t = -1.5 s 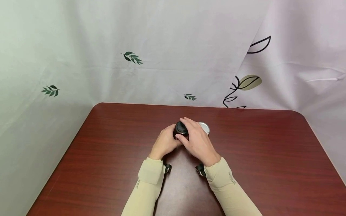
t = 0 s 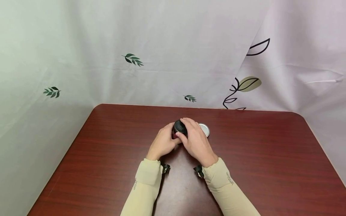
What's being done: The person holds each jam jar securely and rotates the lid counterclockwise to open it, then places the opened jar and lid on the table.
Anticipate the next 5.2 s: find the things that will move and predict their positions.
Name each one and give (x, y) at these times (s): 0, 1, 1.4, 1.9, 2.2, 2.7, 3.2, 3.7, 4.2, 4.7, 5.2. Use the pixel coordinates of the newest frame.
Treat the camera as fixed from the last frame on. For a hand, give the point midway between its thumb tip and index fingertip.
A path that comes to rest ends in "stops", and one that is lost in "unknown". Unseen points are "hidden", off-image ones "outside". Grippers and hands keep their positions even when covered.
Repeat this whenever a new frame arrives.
left hand: (178, 131) (174, 128) (173, 128) (172, 128) (171, 129) (171, 130) stops
right hand: (177, 127) (173, 123) (173, 122) (172, 122) stops

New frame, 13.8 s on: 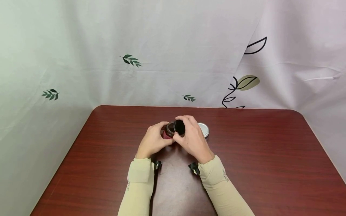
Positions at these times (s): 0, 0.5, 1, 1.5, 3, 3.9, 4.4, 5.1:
left hand: (169, 132) (168, 132) (168, 132) (168, 132) (166, 131) (163, 130) (162, 131) unknown

